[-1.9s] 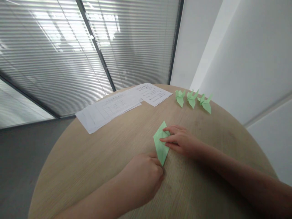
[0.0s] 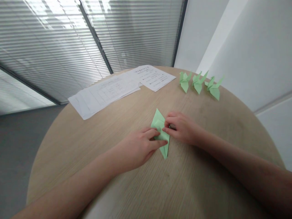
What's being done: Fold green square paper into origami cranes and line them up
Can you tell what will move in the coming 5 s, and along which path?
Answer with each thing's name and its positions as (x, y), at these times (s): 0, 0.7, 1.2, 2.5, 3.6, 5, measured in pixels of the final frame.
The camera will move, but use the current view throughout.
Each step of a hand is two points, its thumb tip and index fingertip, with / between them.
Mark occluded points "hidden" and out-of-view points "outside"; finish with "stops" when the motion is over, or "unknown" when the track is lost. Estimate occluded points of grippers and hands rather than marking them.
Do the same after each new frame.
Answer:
left hand: (158, 148)/(168, 145) (155, 151)/(170, 146) (154, 151)/(169, 147) (151, 156)/(165, 165) (163, 152)/(160, 149) (150, 133)/(151, 130)
right hand: (164, 129)/(167, 131) (163, 128)/(167, 130) (163, 129)/(166, 130) (168, 124)/(163, 110) (166, 130)/(162, 123) (165, 134)/(159, 121)

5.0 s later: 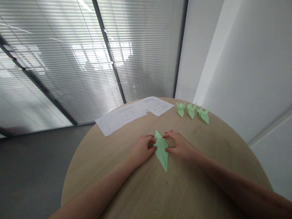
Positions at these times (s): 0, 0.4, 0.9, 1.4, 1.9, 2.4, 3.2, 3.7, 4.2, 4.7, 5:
green partly folded origami paper: (162, 150) (161, 147) (160, 146) (160, 141) (159, 139) (161, 143) (160, 143) (160, 144) (160, 142) (160, 143) (160, 140)
left hand: (155, 148)/(156, 145) (156, 144)/(157, 145) (159, 143)/(162, 142) (156, 141)/(158, 143) (158, 140)/(153, 129) (161, 144)/(161, 147) (161, 143)/(161, 150) (162, 145)/(161, 151) (156, 139)/(156, 147) (155, 138)/(154, 146) (155, 142)/(156, 134)
right hand: (167, 150)/(162, 138) (165, 145)/(164, 144) (162, 142)/(162, 142) (166, 144)/(162, 145) (167, 140)/(165, 134) (161, 145)/(163, 148) (161, 142)/(163, 149) (160, 144)/(163, 151) (163, 141)/(166, 148) (164, 141)/(169, 148) (164, 138)/(165, 145)

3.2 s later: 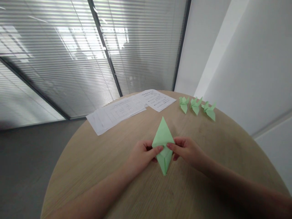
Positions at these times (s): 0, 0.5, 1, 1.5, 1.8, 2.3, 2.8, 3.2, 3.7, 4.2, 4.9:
green partly folded origami paper: (163, 145) (163, 147) (162, 144) (163, 145) (163, 142) (164, 147) (161, 151) (161, 146) (162, 144) (165, 143) (160, 144)
left hand: (164, 147)/(164, 154) (165, 148)/(164, 155) (158, 141)/(157, 149) (157, 140)/(155, 149) (157, 145)/(158, 134) (156, 149)/(163, 148) (158, 143)/(157, 146) (160, 145)/(159, 142) (157, 147)/(161, 148) (157, 144)/(160, 135) (161, 144)/(161, 150)
right hand: (165, 145)/(167, 152) (163, 148)/(167, 154) (167, 143)/(170, 151) (168, 143)/(173, 150) (168, 140)/(168, 147) (165, 148)/(164, 151) (167, 142)/(164, 151) (164, 149)/(161, 145) (168, 143)/(163, 144) (165, 144)/(165, 146) (164, 146)/(167, 153)

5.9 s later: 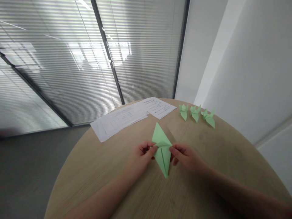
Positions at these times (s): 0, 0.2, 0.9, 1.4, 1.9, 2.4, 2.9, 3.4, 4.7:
green partly folded origami paper: (162, 148) (161, 150) (162, 151) (157, 146) (161, 147) (161, 145) (167, 149) (163, 149) (166, 156)
left hand: (158, 147)/(157, 150) (155, 143)/(150, 146) (160, 161)/(161, 144) (157, 154)/(156, 140) (159, 153)/(156, 140) (159, 152)/(156, 139) (168, 166)/(165, 142) (157, 145)/(161, 142) (153, 143)/(159, 139)
right hand: (167, 148)/(168, 156) (166, 152)/(168, 160) (169, 145)/(169, 150) (167, 157)/(165, 138) (170, 157)/(166, 136) (169, 161)/(167, 136) (169, 147)/(167, 136) (165, 156)/(164, 135) (173, 144)/(162, 149)

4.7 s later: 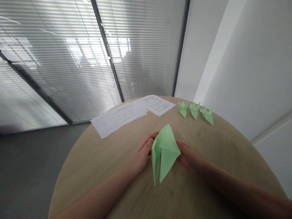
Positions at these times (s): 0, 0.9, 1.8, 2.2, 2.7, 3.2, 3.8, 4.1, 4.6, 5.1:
green partly folded origami paper: (165, 151) (162, 153) (163, 154) (164, 156) (161, 147) (162, 147) (165, 147) (163, 151) (163, 153) (164, 153)
left hand: (153, 138)/(159, 134) (152, 145)/(159, 144) (153, 140)/(160, 139) (158, 143)/(160, 138) (154, 139)/(149, 129) (156, 139)/(154, 130) (161, 145)/(160, 140) (156, 139)/(157, 137) (153, 142)/(152, 139) (151, 139)/(150, 140)
right hand: (172, 139)/(162, 144) (168, 147)/(160, 143) (165, 149)/(159, 140) (166, 150)/(163, 133) (168, 146)/(164, 133) (163, 153)/(162, 135) (163, 151)/(165, 132) (163, 155)/(163, 134) (167, 159)/(162, 136) (167, 159)/(162, 137)

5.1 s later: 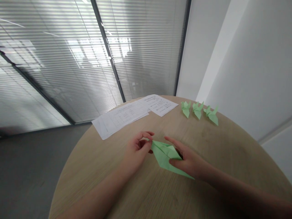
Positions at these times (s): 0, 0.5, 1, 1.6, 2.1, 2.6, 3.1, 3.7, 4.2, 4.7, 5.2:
green partly folded origami paper: (167, 156) (166, 151) (164, 153) (162, 156) (162, 155) (164, 154) (164, 154) (163, 177) (167, 177) (170, 159) (170, 170)
left hand: (153, 142)/(151, 142) (157, 142)/(152, 130) (162, 148)/(155, 134) (166, 152)/(166, 150) (161, 148)/(163, 147) (151, 138)/(155, 140) (153, 138)/(157, 141) (157, 139)/(160, 149) (157, 138)/(161, 145) (162, 148)/(160, 137) (163, 159)/(165, 153)
right hand: (170, 162)/(164, 138) (172, 158)/(165, 136) (169, 158)/(164, 136) (165, 163)/(164, 135) (166, 162)/(164, 135) (169, 160)/(166, 134) (167, 162)/(165, 136) (162, 169)/(169, 177) (163, 175)/(169, 181) (167, 152)/(172, 162) (172, 159)/(167, 154)

